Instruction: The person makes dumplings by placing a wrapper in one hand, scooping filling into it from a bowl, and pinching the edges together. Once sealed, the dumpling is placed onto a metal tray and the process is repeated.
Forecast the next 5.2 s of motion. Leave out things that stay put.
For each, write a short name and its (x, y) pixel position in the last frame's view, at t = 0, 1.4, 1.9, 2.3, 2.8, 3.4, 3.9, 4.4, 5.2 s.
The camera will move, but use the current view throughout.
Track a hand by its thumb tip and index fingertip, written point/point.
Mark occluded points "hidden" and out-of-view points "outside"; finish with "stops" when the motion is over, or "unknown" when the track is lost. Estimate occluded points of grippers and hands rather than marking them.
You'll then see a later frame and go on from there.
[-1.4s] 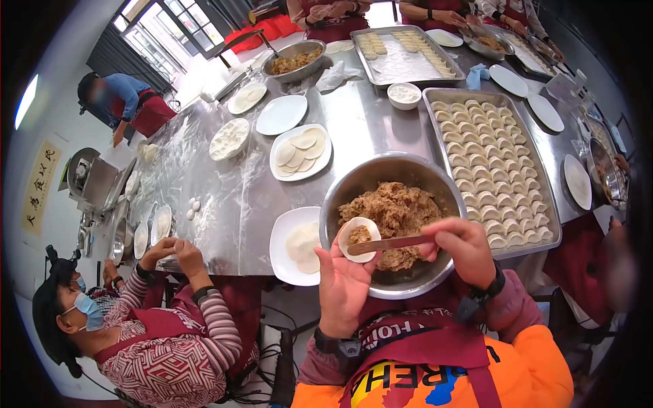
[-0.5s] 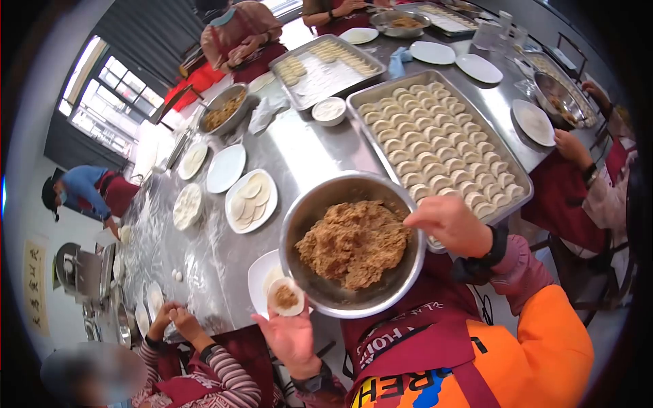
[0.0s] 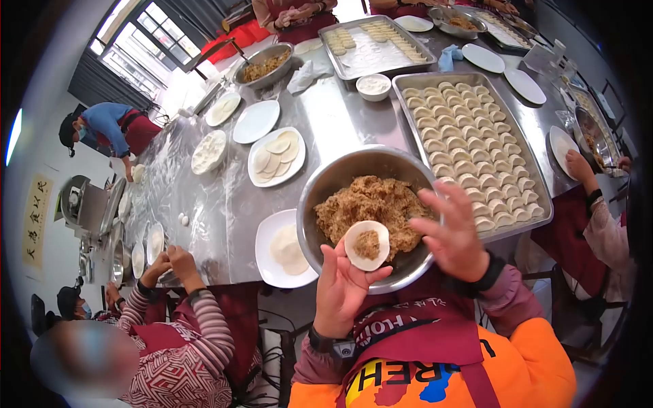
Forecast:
dumpling wrapper with filling: (367, 245) (357, 253) (368, 248) (370, 250) (361, 255) (363, 256) (367, 255) (371, 252) (367, 246)
left hand: (319, 246)/(359, 227) (360, 265)/(343, 232) (375, 260)/(363, 235) (374, 261)/(364, 239) (367, 259)/(360, 235) (370, 258)/(365, 235) (373, 260)/(370, 236) (374, 260)/(371, 236) (369, 254)/(365, 231)
right hand: (433, 233)/(423, 219) (383, 256)/(381, 246) (386, 251)/(391, 243) (384, 253)/(389, 245) (381, 251)/(382, 242) (380, 252)/(383, 245) (379, 252)/(381, 245) (380, 254)/(383, 249) (375, 247)/(376, 239)

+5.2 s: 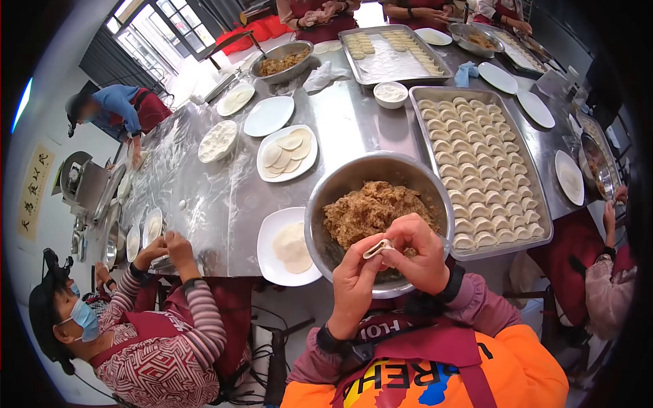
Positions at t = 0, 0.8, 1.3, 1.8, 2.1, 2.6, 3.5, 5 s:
dumpling wrapper with filling: (379, 249) (377, 250) (380, 249) (372, 256) hidden hidden (404, 261) hidden
left hand: (380, 257)/(378, 234) (379, 256)/(375, 230) (379, 260)/(374, 232) (376, 265)/(365, 231) (376, 268)/(362, 234) (387, 267)/(383, 249) (368, 262)/(394, 242) (344, 252)/(385, 248)
right hand: (387, 250)/(389, 242) (386, 252)/(389, 246) (382, 248)/(382, 237) (373, 256)/(374, 247) (370, 270)/(360, 258) (383, 268)/(375, 261) (402, 258)/(395, 246) (374, 274)/(368, 272)

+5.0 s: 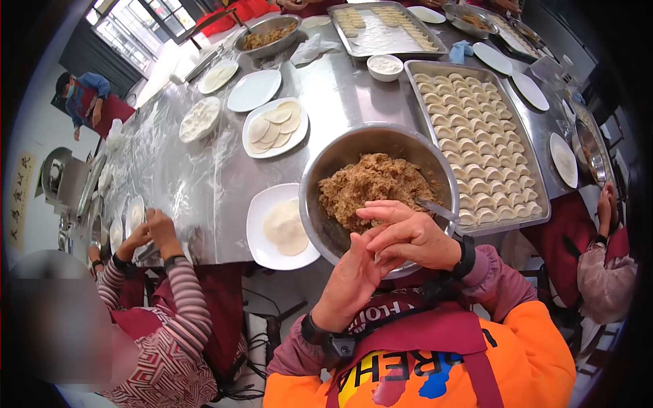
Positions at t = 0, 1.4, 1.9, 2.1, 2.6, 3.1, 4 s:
dumpling wrapper with filling: hidden (522, 167) (497, 131) (487, 120) (464, 95) (511, 133) (475, 125)
left hand: (350, 230)/(393, 224) (377, 218)/(406, 193) unknown
right hand: (383, 253)/(376, 251) (522, 171)/(517, 157) unknown

